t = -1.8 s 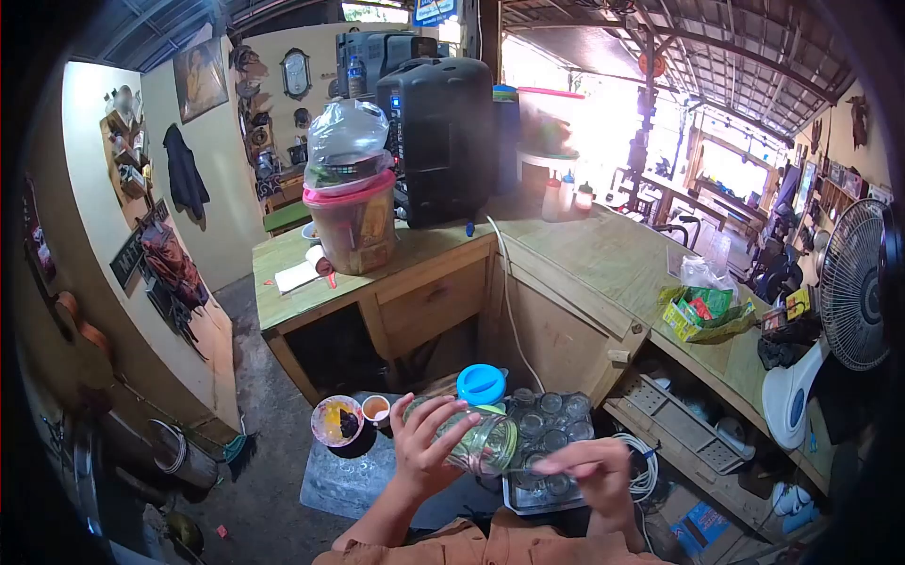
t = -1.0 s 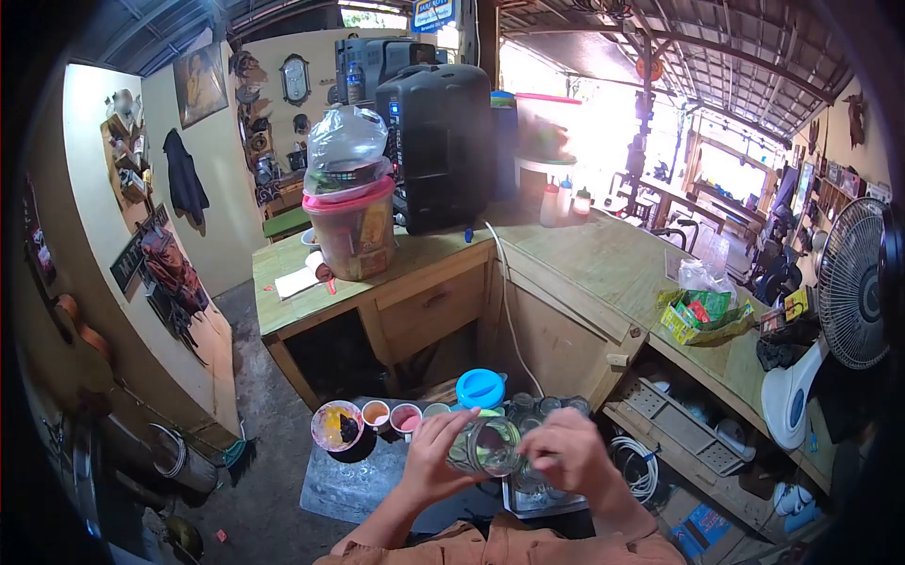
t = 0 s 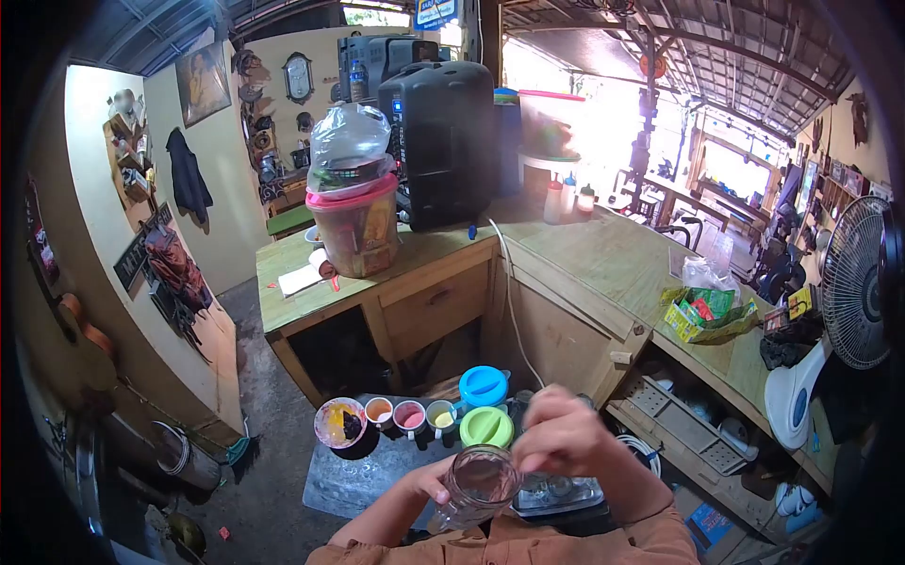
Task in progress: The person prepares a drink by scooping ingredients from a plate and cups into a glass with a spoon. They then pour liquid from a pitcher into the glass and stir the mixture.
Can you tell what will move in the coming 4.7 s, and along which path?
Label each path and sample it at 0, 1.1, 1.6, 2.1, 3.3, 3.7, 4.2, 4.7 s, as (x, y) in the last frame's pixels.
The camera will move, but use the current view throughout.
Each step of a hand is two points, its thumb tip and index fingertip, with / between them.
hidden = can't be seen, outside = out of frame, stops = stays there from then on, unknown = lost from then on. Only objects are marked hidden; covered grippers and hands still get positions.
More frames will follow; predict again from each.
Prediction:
clear glass mug with handle: (475, 487) (458, 493) (456, 496) (466, 491) (485, 449) (487, 447) (486, 455) (500, 445)
metal spoon: (512, 463) (505, 432) (473, 474) (542, 450) (547, 457) (535, 507) (518, 509) (523, 476)
left hand: (439, 499)/(508, 466) (436, 463)/(470, 521) (442, 461)/(484, 501) (430, 487)/(497, 467) (494, 480)/(488, 421) (507, 459)/(484, 430) (497, 458)/(466, 445) (507, 447)/(490, 424)
right hand: (519, 478)/(521, 460) (533, 438)/(531, 423) (473, 482)/(477, 473) (548, 438)/(549, 443) (560, 474)/(557, 457) (552, 536)/(554, 517) (513, 530)/(502, 500) (525, 499)/(531, 477)

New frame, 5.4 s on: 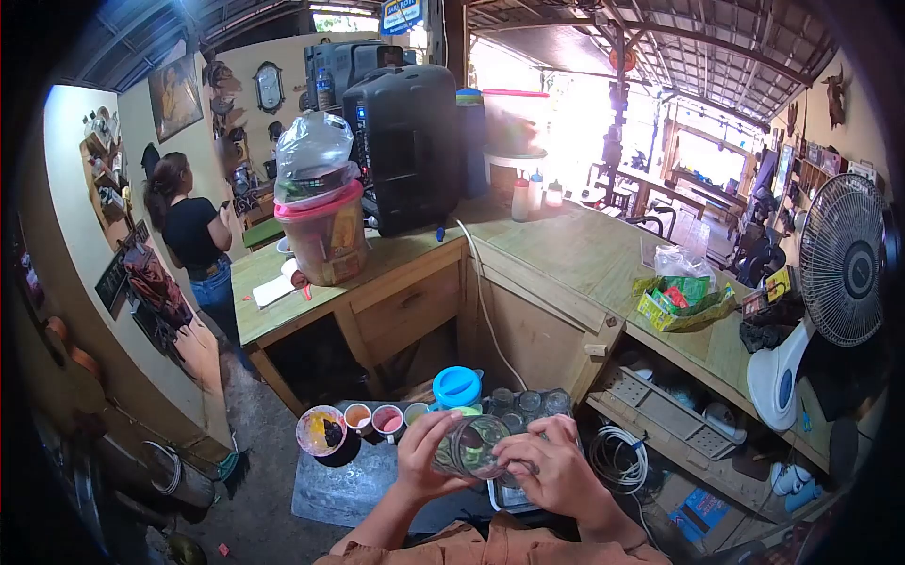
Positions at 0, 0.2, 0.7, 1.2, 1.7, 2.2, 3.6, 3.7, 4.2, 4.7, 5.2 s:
clear glass mug with handle: (468, 446) (465, 454) (421, 484) (351, 485) (324, 485) (335, 478) (340, 443) (342, 446) (337, 443) (361, 448) (466, 481)
metal spoon: (503, 462) (529, 439) (455, 471) (362, 456) (339, 441) (348, 457) (354, 459) (340, 464) (349, 459) (374, 445) (498, 478)
left hand: (490, 468)/(455, 417) (474, 491)/(456, 419) (378, 498)/(443, 456) (307, 463)/(397, 476) (292, 459)/(365, 494) (312, 494)/(368, 455) (353, 464)/(329, 416) (355, 468)/(333, 419) (346, 463)/(324, 413) (372, 477)/(362, 419) (454, 512)/(487, 459)
right hand: (515, 467)/(517, 458) (549, 465)/(549, 455) (461, 478)/(452, 466) (377, 468)/(359, 455) (360, 455)/(351, 447) (363, 453)/(359, 454) (381, 451)/(370, 453) (351, 460)/(353, 469) (359, 464)/(365, 465) (384, 451)/(381, 446) (504, 487)/(503, 480)

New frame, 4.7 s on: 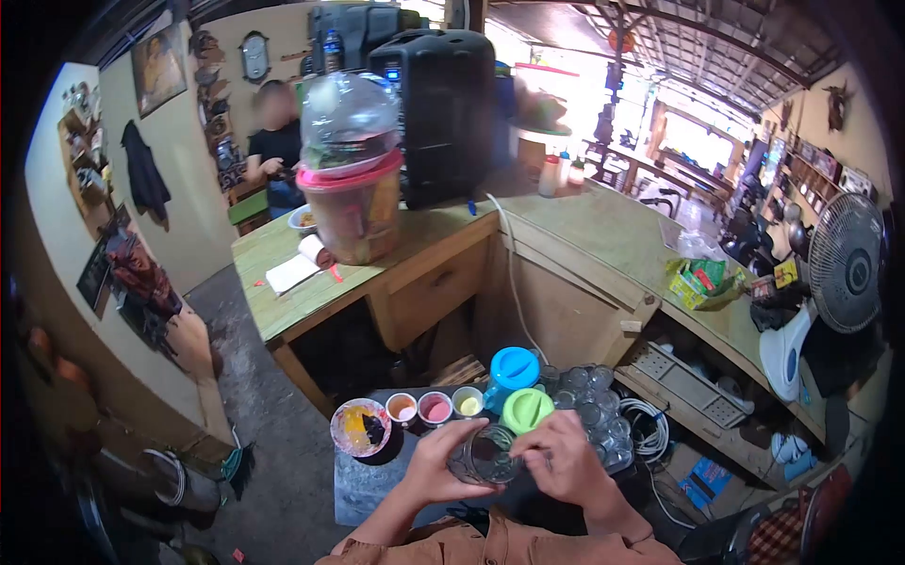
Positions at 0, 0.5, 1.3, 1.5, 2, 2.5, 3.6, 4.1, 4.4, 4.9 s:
clear glass mug with handle: (484, 455) (580, 465) (596, 455) (603, 450) (620, 455) (596, 455) (450, 479) (462, 470) stops
metal spoon: (512, 451) (629, 454) (624, 438) (660, 418) (655, 427) (656, 424) (497, 457) (497, 455) (500, 457) (491, 458)
left hand: (500, 483)/(483, 423) (577, 497)/(594, 439) (590, 486)/(610, 428) (597, 481)/(613, 422) (614, 483)/(632, 421) (591, 489)/(609, 422) (461, 511)/(453, 441) (471, 503)/(470, 437) stops
right hand: (524, 454)/(522, 450) (635, 461)/(634, 455) (623, 447)/(622, 433) (663, 429)/(664, 415) (658, 429)/(649, 412) (671, 428)/(666, 412) (531, 455)/(523, 426) (516, 450)/(509, 426) (522, 444)/(512, 421) (507, 451)/(497, 437)

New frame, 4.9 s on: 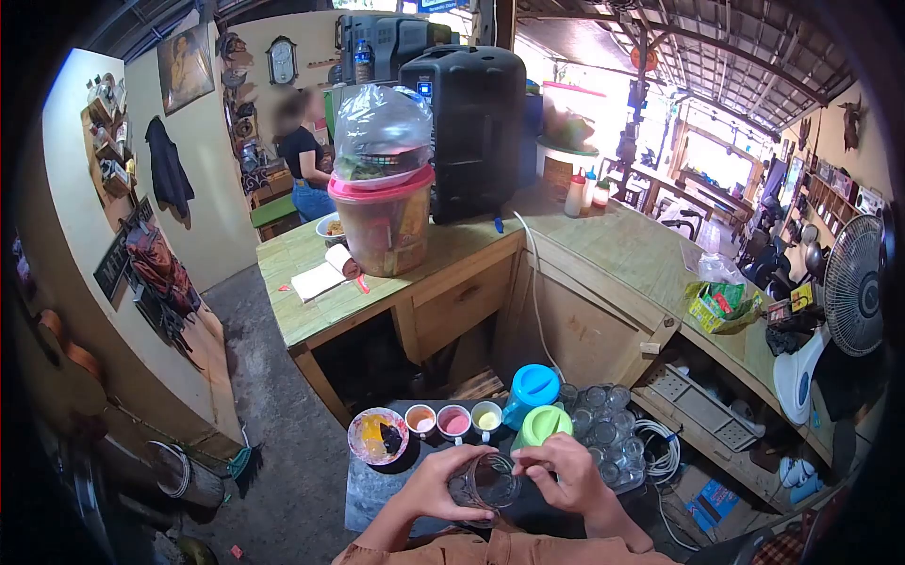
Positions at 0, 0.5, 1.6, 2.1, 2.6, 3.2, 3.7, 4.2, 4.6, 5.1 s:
clear glass mug with handle: (484, 483) (490, 482) (477, 493) (497, 483) (511, 483) (551, 481) (605, 476) (626, 483) (638, 491) (641, 497)
metal spoon: (516, 472) (545, 469) (510, 505) (531, 494) (543, 501) (591, 491) (672, 459) (667, 476) (699, 466) (680, 483)
left hand: (490, 513)/(491, 451) (497, 511)/(496, 448) (489, 519)/(480, 463) (504, 501)/(495, 454) (521, 507)/(511, 456) (564, 508)/(554, 451) (615, 505)/(606, 446) (629, 510)/(629, 450) (630, 520)/(647, 460) (628, 521)/(652, 462)
right hand: (532, 465)/(523, 451) (571, 452)/(561, 434) (536, 492)/(520, 496) (565, 478)/(545, 482) (557, 496)/(544, 495) (599, 495)/(597, 490) (684, 460)/(681, 462) (677, 475)/(672, 479) (708, 467)/(704, 464) (687, 482)/(686, 482)

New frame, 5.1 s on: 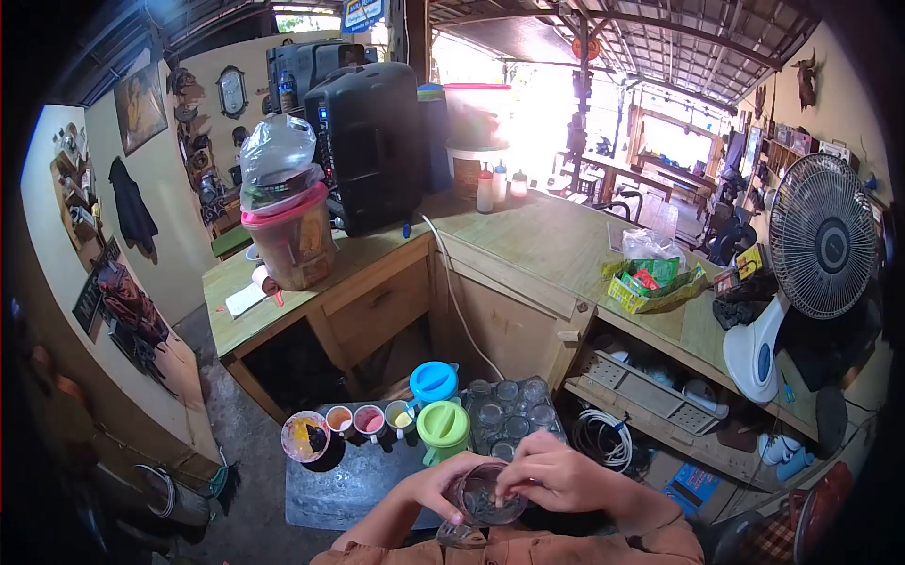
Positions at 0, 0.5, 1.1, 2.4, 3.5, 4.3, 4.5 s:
clear glass mug with handle: (484, 497) (488, 481) (469, 444) (472, 445) (465, 501) (487, 472) (490, 463)
metal spoon: (506, 487) (556, 462) (534, 481) (509, 442) (514, 454) (524, 468) (553, 455)
left hand: (457, 520)/(506, 460) (490, 512)/(494, 444) (481, 452)/(468, 424) (489, 473)/(471, 413) (417, 491)/(507, 493) (488, 504)/(492, 433) (495, 494)/(495, 429)
right hand: (519, 488)/(512, 488) (579, 461)/(570, 456) (568, 484)/(559, 472) (523, 442)/(515, 439) (536, 440)/(524, 447) (534, 472)/(526, 464) (567, 453)/(556, 446)

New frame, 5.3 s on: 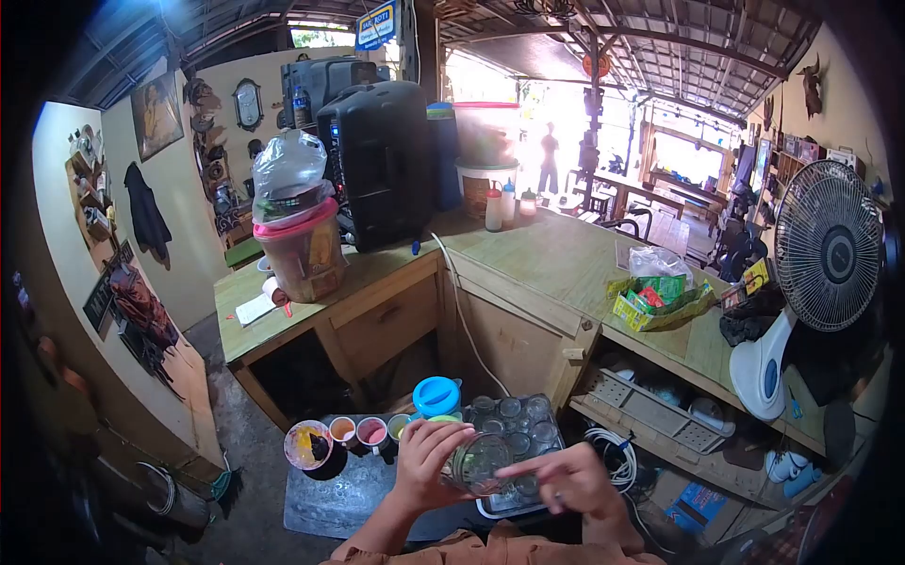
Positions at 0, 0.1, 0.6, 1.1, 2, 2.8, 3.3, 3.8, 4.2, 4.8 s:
clear glass mug with handle: (475, 462) (473, 464) (465, 464) (463, 463) (452, 483) (429, 506) (441, 462) (453, 466) (455, 482) (414, 488)
metal spoon: (515, 479) (531, 481) (515, 488) (491, 482) (478, 463) (476, 440) (482, 448) (468, 465) (471, 476) (419, 476)
left hand: (491, 482)/(472, 431) (488, 479)/(466, 431) (478, 468)/(461, 439) (475, 470)/(457, 440) (431, 501)/(478, 449) (378, 478)/(471, 496) (456, 489)/(439, 431) (457, 485)/(444, 438) (468, 504)/(447, 457) (418, 509)/(417, 462)
right hand: (549, 465)/(516, 479) (588, 450)/(549, 455) (535, 495)/(513, 486) (506, 498)/(498, 477) (497, 460)/(488, 449) (504, 424)/(495, 427) (497, 450)/(484, 447) (475, 461)/(458, 467) (478, 471)/(462, 475) (434, 478)/(417, 474)

